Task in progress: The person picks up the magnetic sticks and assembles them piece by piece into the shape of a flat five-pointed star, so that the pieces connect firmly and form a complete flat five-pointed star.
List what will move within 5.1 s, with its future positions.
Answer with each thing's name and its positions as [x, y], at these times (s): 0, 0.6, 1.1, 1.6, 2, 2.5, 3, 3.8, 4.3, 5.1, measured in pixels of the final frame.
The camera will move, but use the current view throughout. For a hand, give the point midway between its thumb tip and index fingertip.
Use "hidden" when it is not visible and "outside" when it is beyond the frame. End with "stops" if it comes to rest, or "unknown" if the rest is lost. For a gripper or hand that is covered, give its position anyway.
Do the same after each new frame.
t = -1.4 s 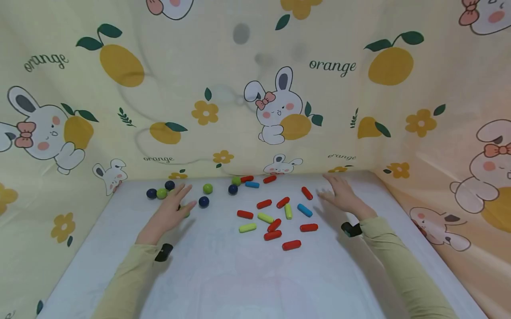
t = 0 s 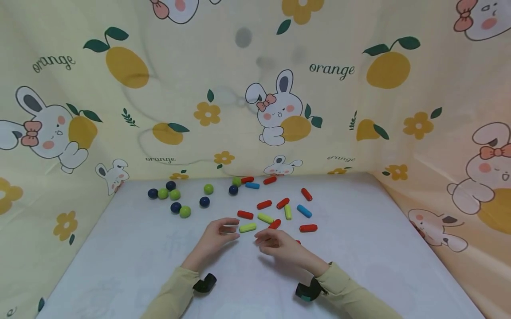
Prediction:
lime green magnetic stick: [248, 228] [248, 228] [247, 228] [240, 238] stops
green magnetic ball: [185, 212] [185, 212] [185, 212] [185, 212] [185, 212] [185, 212] [185, 212] [195, 220] [214, 233] [227, 241]
left hand: [244, 227] [248, 226] [248, 229] [242, 239] [241, 242] [210, 213] [195, 208] [204, 218] [222, 230] [236, 239]
right hand: [262, 242] [262, 226] [256, 226] [251, 237] stops

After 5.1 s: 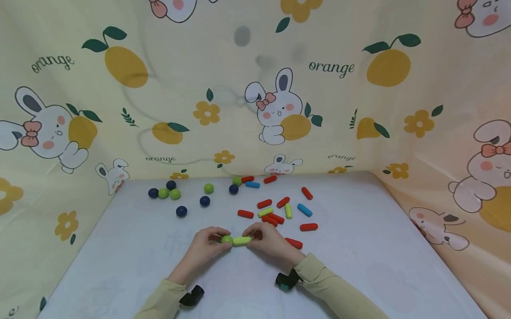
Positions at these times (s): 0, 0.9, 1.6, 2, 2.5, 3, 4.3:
green magnetic ball: [227, 240] [228, 241] [227, 241] [227, 241] [227, 241] [228, 241] [235, 253]
red magnetic stick: [294, 243] [294, 243] [284, 234] [265, 226] [244, 228] [238, 230] [228, 238]
right hand: [249, 240] [282, 230] [286, 236] [268, 226] [248, 229] [241, 230] [252, 239]

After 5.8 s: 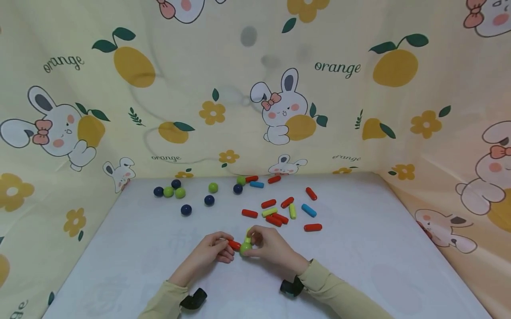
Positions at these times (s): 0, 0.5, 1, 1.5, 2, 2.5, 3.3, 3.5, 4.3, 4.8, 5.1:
green magnetic ball: [245, 249] [251, 244] [253, 245] stops
red magnetic stick: [234, 245] [238, 245] stops
dark blue magnetic ball: [186, 210] [186, 210] [186, 210] [186, 210] [187, 210] [191, 214] [222, 220] [229, 220] [238, 222] [242, 222] [244, 222]
left hand: [236, 239] [239, 241] [222, 220] [189, 200] [194, 206] [200, 212] [228, 216] [235, 216] [241, 214] [239, 211] [230, 202]
right hand: [249, 245] [254, 242] [257, 243] stops

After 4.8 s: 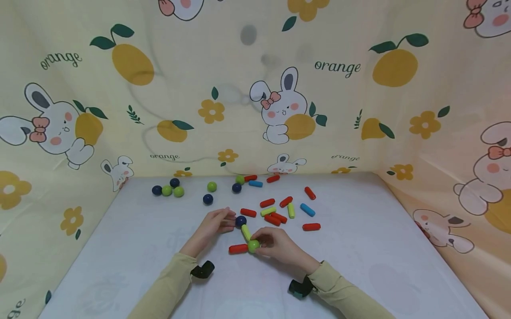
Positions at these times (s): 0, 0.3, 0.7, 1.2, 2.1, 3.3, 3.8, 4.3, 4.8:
lime green magnetic stick: [246, 233] [247, 232] [249, 232] [248, 234] [250, 232] [249, 237] [244, 249] [237, 253] [237, 252]
green magnetic ball: [254, 246] [254, 246] [254, 246] [255, 247] [254, 247] [247, 252] [229, 258] [221, 255] [221, 254]
red magnetic stick: [238, 249] [238, 248] [239, 247] [239, 248] [238, 244] [234, 244] [229, 241] stops
dark blue magnetic ball: [241, 222] [242, 222] [244, 221] [244, 222] [246, 220] [250, 224] [256, 241] [253, 251] [253, 250]
dark blue magnetic ball: [208, 199] [208, 199] [208, 199] [209, 202] [218, 234] [220, 237] [228, 227] [234, 227] [234, 226]
left hand: [238, 210] [229, 201] [208, 185] [216, 196] [227, 233] [227, 236] [235, 225] [240, 223] [240, 223]
right hand: [257, 244] [257, 244] [257, 245] [258, 246] [257, 246] [253, 224] [259, 242] [257, 247] [255, 212]

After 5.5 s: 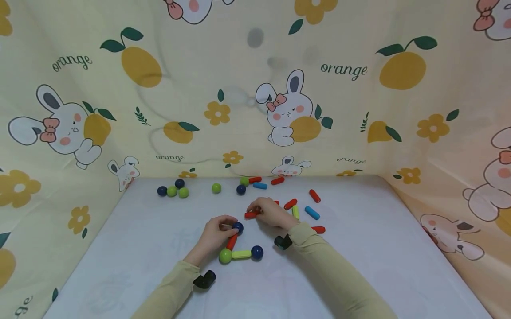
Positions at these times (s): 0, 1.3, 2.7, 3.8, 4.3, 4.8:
lime green magnetic stick: [241, 254] [241, 254] [251, 251] [259, 238] stops
green magnetic ball: [225, 256] [225, 256] [243, 265] [260, 253] stops
red magnetic stick: [232, 242] [232, 242] [234, 252] [246, 246] stops
dark blue magnetic ball: [257, 253] [257, 253] [258, 238] [256, 227] [259, 222] [259, 221]
dark blue magnetic ball: [238, 228] [238, 228] [226, 240] [232, 240] stops
red magnetic stick: [252, 214] [246, 218] [223, 224] [222, 230] stops
left hand: [243, 224] [244, 226] [232, 224] [222, 223] [218, 220] [218, 218]
right hand: [256, 214] [255, 218] [259, 232] [250, 216] [236, 236] [234, 236]

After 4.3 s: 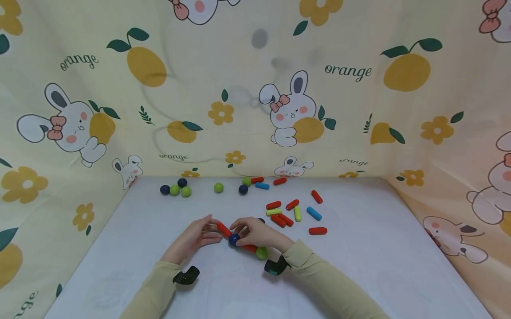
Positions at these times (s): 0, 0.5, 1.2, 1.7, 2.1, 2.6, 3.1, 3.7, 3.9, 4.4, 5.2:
lime green magnetic stick: [261, 238] [261, 238] [261, 238] [261, 238] [261, 238] [261, 238] [261, 238] [261, 238] [262, 237] [262, 239] [259, 251]
green magnetic ball: [262, 253] [261, 253] [262, 253] [263, 254] [262, 254] [263, 254] [262, 254] [263, 253] [263, 253] [263, 255] [254, 267]
red magnetic stick: [249, 247] [248, 247] [249, 248] [249, 248] [249, 248] [249, 248] [249, 248] [249, 246] [249, 246] [249, 248] [240, 256]
dark blue magnetic ball: [261, 222] [261, 221] [261, 222] [262, 223] [261, 222] [261, 222] [261, 222] [260, 226] [261, 224] [261, 225] [264, 236]
dark blue magnetic ball: [234, 239] [233, 239] [234, 240] [234, 241] [234, 240] [234, 241] [234, 241] [235, 240] [235, 240] [236, 241] [228, 248]
green magnetic ball: [219, 188] [219, 188] [219, 188] [219, 190] [217, 200] [211, 216] [215, 223] [217, 221] [217, 222] [218, 221] [227, 219]
left hand: [220, 219] [220, 218] [220, 178] [227, 184] [226, 199] [219, 211] [222, 218] [223, 218] [222, 219] [227, 224] [234, 228]
right hand: [238, 236] [236, 235] [237, 236] [237, 237] [237, 236] [237, 236] [237, 236] [256, 215] [259, 219] [259, 222] [262, 232]

